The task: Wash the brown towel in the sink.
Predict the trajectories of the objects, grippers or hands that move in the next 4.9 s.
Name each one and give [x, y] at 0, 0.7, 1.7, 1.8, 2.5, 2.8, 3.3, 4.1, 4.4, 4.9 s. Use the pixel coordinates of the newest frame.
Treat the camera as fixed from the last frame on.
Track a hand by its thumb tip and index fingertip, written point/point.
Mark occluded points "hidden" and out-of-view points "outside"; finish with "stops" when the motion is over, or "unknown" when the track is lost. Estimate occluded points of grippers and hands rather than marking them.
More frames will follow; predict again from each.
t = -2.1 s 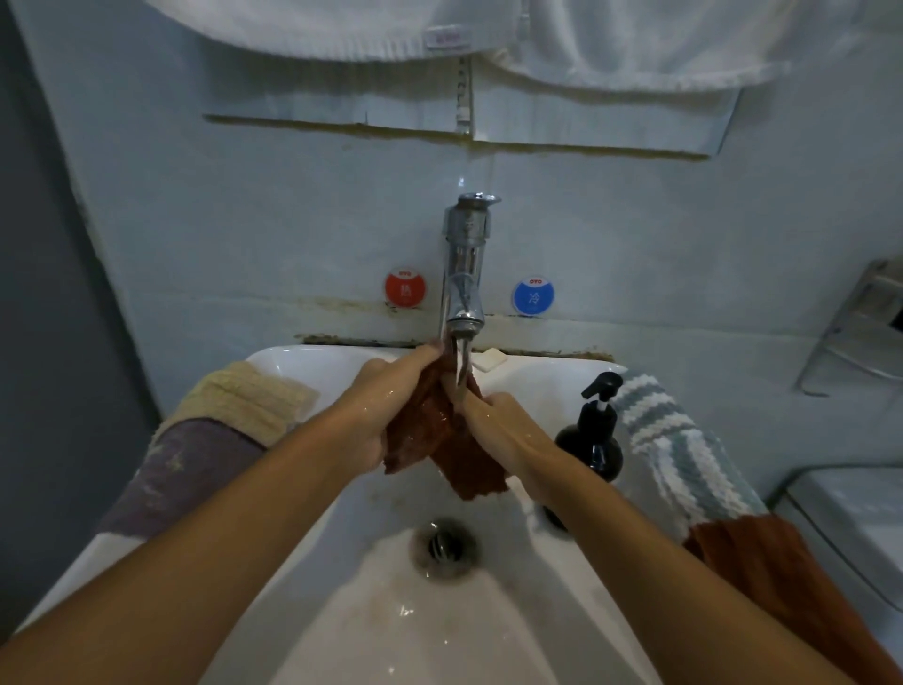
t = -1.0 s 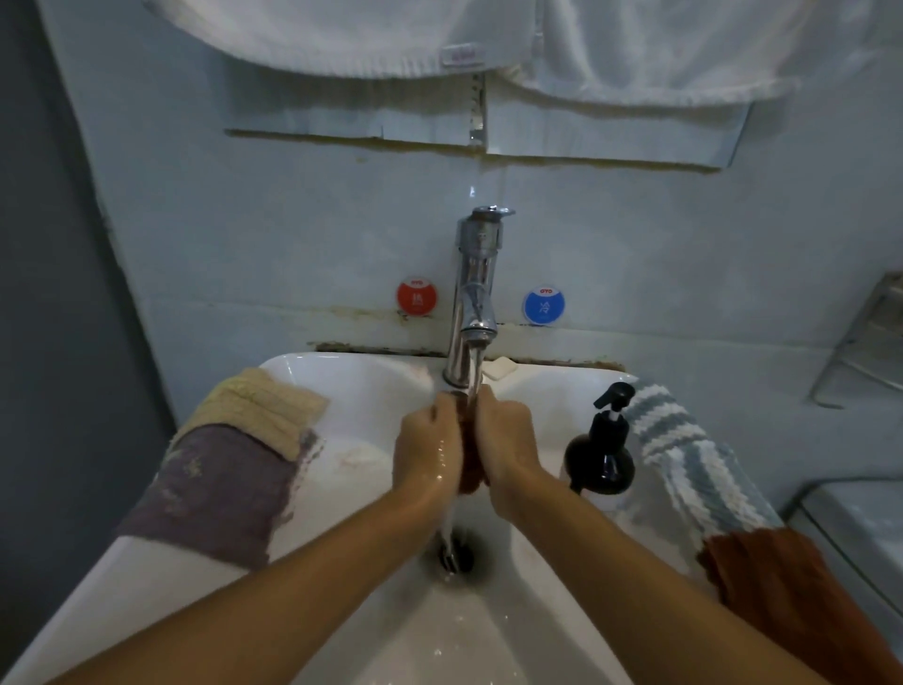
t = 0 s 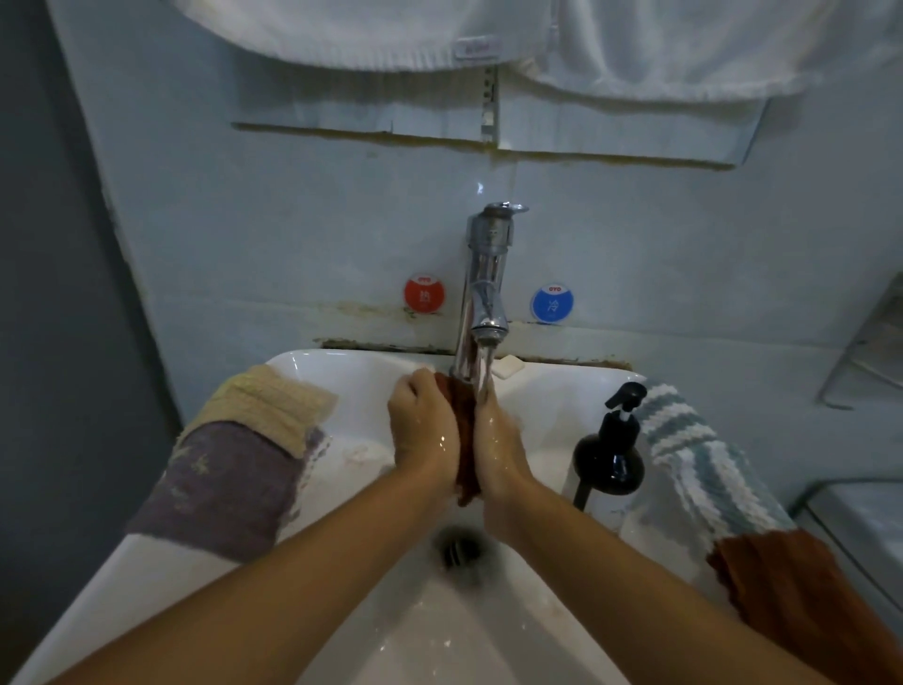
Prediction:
small brown towel: [464, 431] [483, 459] [454, 430] [464, 414] [460, 430] [462, 420] [466, 404] [495, 450] [475, 468] [472, 440]
left hand: [419, 374]/[445, 384] [449, 397]/[469, 412] [402, 389]/[419, 392] unknown
right hand: [475, 379]/[443, 405] [478, 401]/[454, 422] [453, 391]/[442, 404] [469, 384]/[468, 401] [451, 398]/[439, 409] unknown

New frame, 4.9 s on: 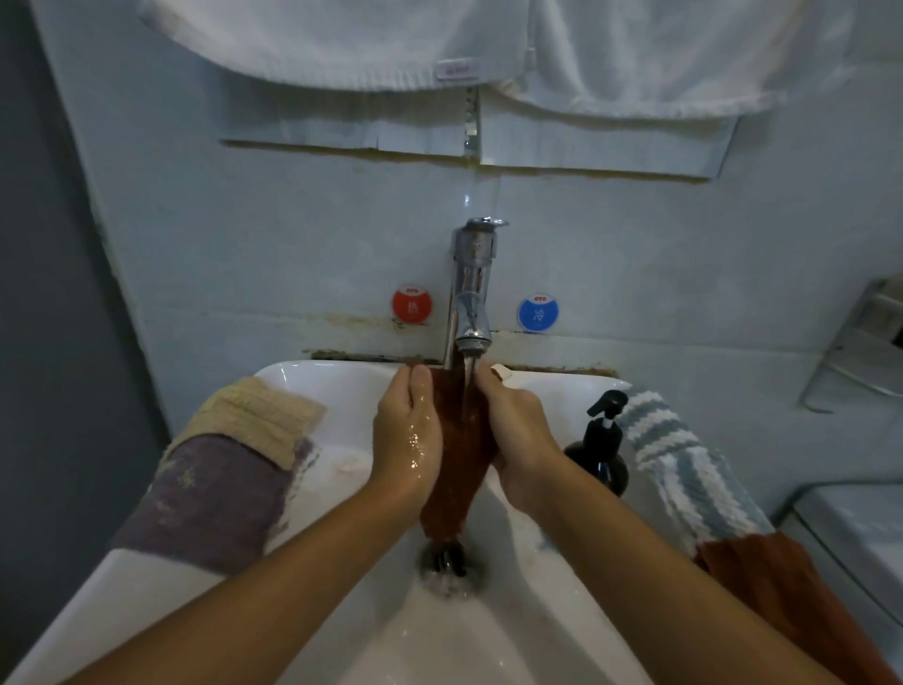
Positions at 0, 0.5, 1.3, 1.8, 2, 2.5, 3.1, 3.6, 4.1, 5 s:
small brown towel: [459, 449] [461, 511] [456, 521] [458, 528] [456, 521] [467, 525] [474, 477] [438, 460] [447, 450] [451, 493]
left hand: [413, 360]/[444, 376] [444, 388]/[466, 404] [445, 399]/[462, 415] [428, 396]/[456, 420] [422, 396]/[453, 421] [439, 383]/[463, 405] [408, 367]/[409, 368] [407, 334]/[420, 367] [406, 395]/[433, 413] [424, 376]/[462, 417]
right hand: [478, 358]/[446, 387] [455, 382]/[431, 405] [458, 382]/[436, 404] [456, 381]/[435, 405] [465, 385]/[444, 411] [466, 385]/[441, 411] [449, 411]/[431, 395] [430, 390]/[421, 439] [456, 381]/[434, 415] [448, 385]/[422, 421]

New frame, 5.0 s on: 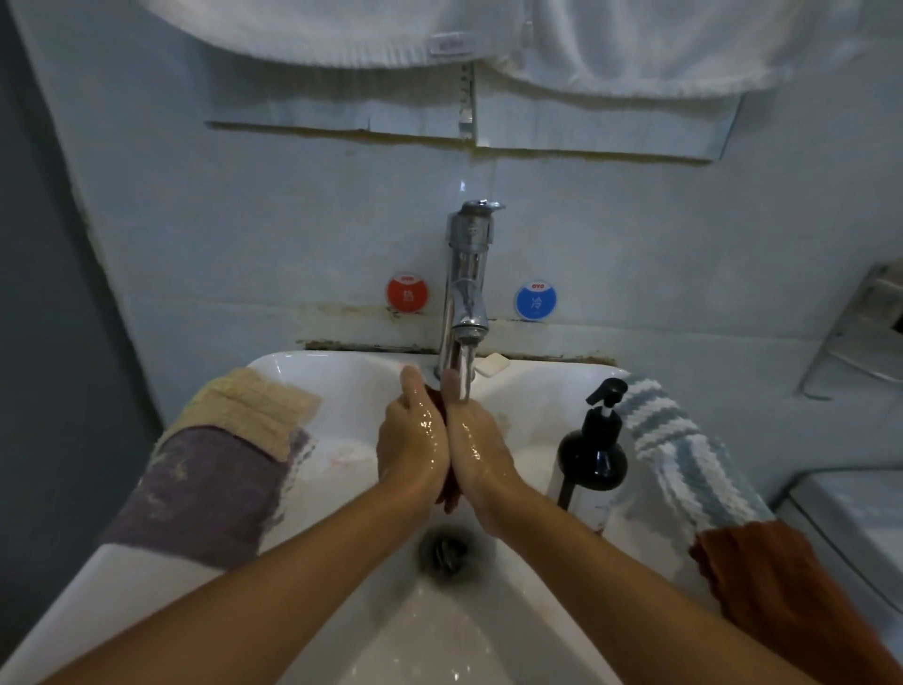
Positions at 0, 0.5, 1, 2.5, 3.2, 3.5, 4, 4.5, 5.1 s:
small brown towel: [449, 483] [456, 432] [462, 448] hidden hidden [457, 411] [449, 419] [465, 471] [442, 407]
chrome faucet lever: [480, 206] [480, 206] [480, 206] [480, 206] [480, 206] [480, 206] [473, 224] stops
left hand: [420, 365]/[459, 406] [429, 391]/[444, 404] [434, 366]/[453, 380] [439, 383]/[464, 396] [437, 392]/[455, 409] [419, 380]/[450, 397] [421, 376]/[466, 393] [448, 375]/[468, 390] [415, 383]/[438, 406]
right hand: [445, 374]/[419, 411] [471, 375]/[447, 398] [465, 363]/[429, 389] [463, 372]/[438, 398] [447, 388]/[427, 410] [486, 349]/[461, 376] [520, 303]/[501, 236] [462, 377]/[430, 398] [458, 378]/[434, 398]

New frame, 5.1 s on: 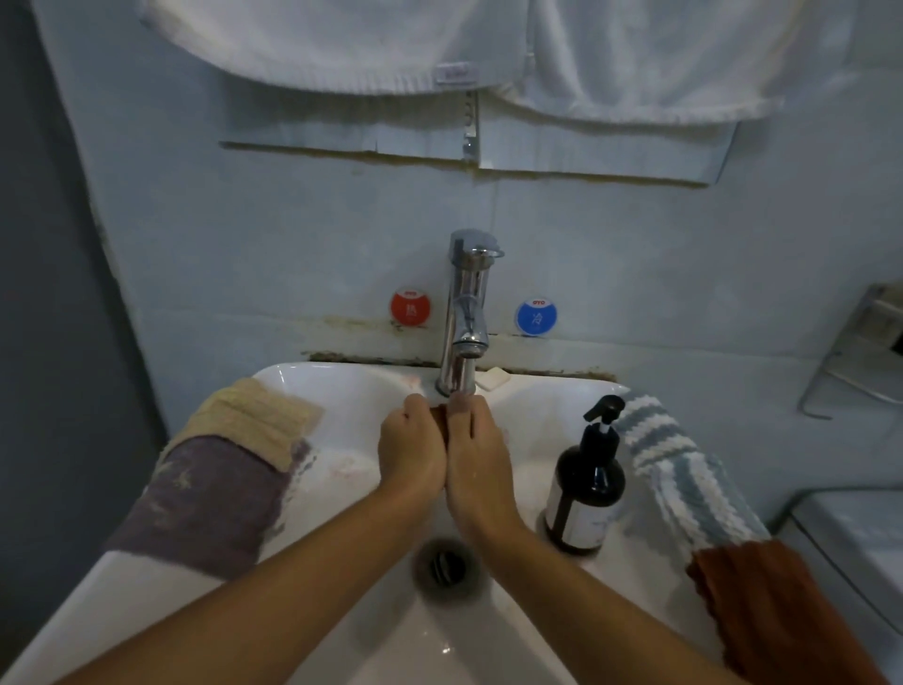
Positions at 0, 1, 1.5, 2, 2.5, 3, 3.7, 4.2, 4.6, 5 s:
small brown towel: [442, 421] [457, 434] [437, 442] [421, 430] [451, 451] [456, 443] [427, 423] [431, 421] [438, 442] [434, 419]
left hand: [416, 396]/[438, 419] [435, 399]/[457, 427] [429, 424]/[434, 366] [393, 364]/[379, 320] [392, 347]/[351, 321] [417, 379]/[435, 402] [389, 375]/[401, 354] [390, 361]/[397, 383] [418, 420]/[425, 399] [401, 396]/[410, 377]
right hand: [458, 392]/[435, 411] [463, 410]/[439, 439] [446, 447]/[441, 398] [441, 438]/[423, 422] [453, 412]/[449, 393] [469, 405]/[470, 381] [465, 389]/[464, 366] [460, 381]/[472, 381] [467, 363]/[466, 381] [480, 397]/[463, 381]

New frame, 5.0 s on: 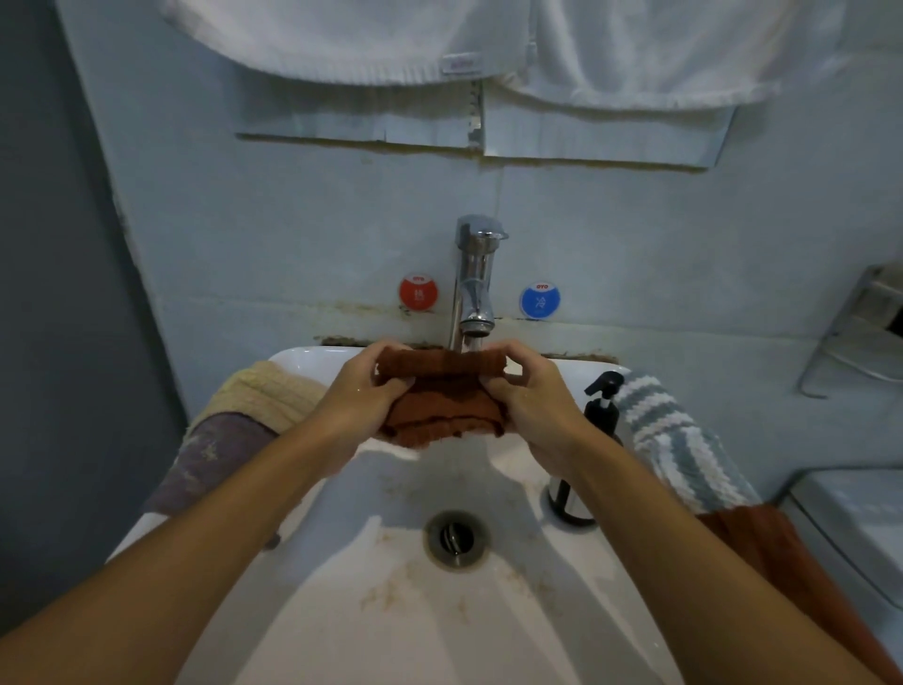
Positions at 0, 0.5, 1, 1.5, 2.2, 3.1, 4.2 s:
small brown towel: [443, 397] [442, 400] [439, 419] [437, 411] [455, 440] [451, 438] [441, 393]
left hand: [411, 376]/[420, 357] [413, 352]/[434, 368] [430, 403]/[441, 373] [422, 368]/[433, 350] [437, 463]/[447, 475] [427, 426]/[435, 419] [427, 375]/[423, 379]
right hand: [486, 376]/[471, 361] [479, 377]/[476, 377] [441, 453]/[437, 425] [452, 438]/[459, 445] [451, 428]/[456, 433] [446, 473]/[454, 472] [418, 408]/[434, 387]

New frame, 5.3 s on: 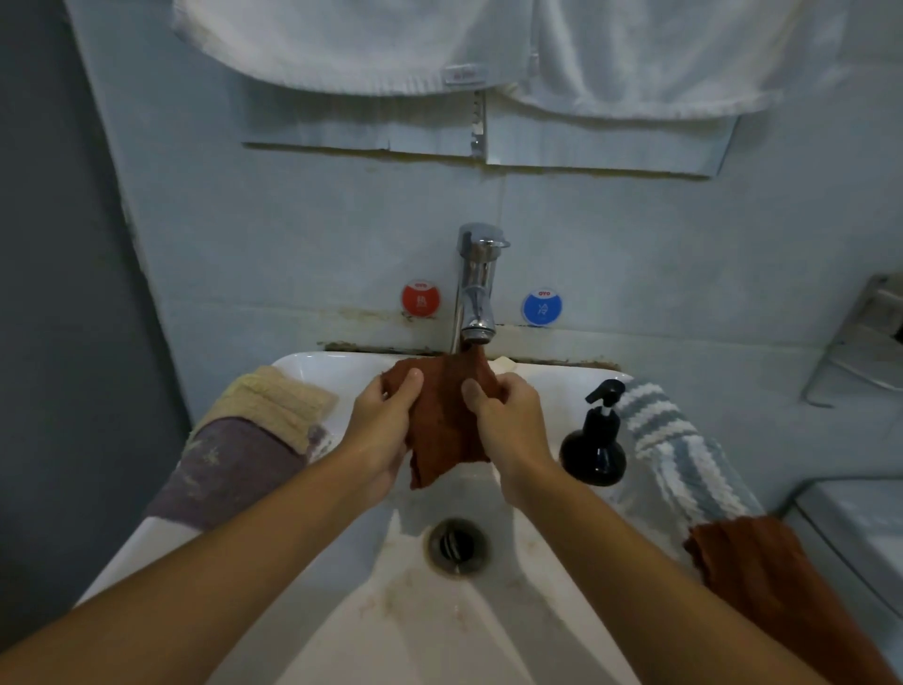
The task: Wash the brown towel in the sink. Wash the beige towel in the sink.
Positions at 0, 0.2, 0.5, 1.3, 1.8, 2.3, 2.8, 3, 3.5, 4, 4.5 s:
small brown towel: [443, 415] [429, 432] [445, 435] [683, 401] [659, 438] [654, 430] stops
beige towel: [268, 405] [268, 405] [268, 405] [268, 405] [268, 405] [268, 405] [268, 405] [259, 389] [277, 378] [424, 427] [480, 439]
left hand: [416, 367]/[421, 368] [399, 368]/[408, 375] [400, 384]/[422, 407] [450, 398]/[452, 434] [463, 409]/[464, 446] [415, 387]/[406, 396] [190, 410]/[190, 406] [210, 409]/[202, 413] [232, 444]/[215, 399] [311, 392]/[322, 365] [415, 393]/[435, 399]
right hand: [472, 376]/[472, 378] [443, 380]/[463, 378] [470, 369]/[487, 357] [702, 351]/[712, 362] [654, 423]/[684, 420] [584, 420]/[600, 461] [265, 411]/[276, 396] [258, 397]/[266, 388] [306, 334]/[301, 328] [464, 387]/[456, 387] [498, 375]/[500, 388]

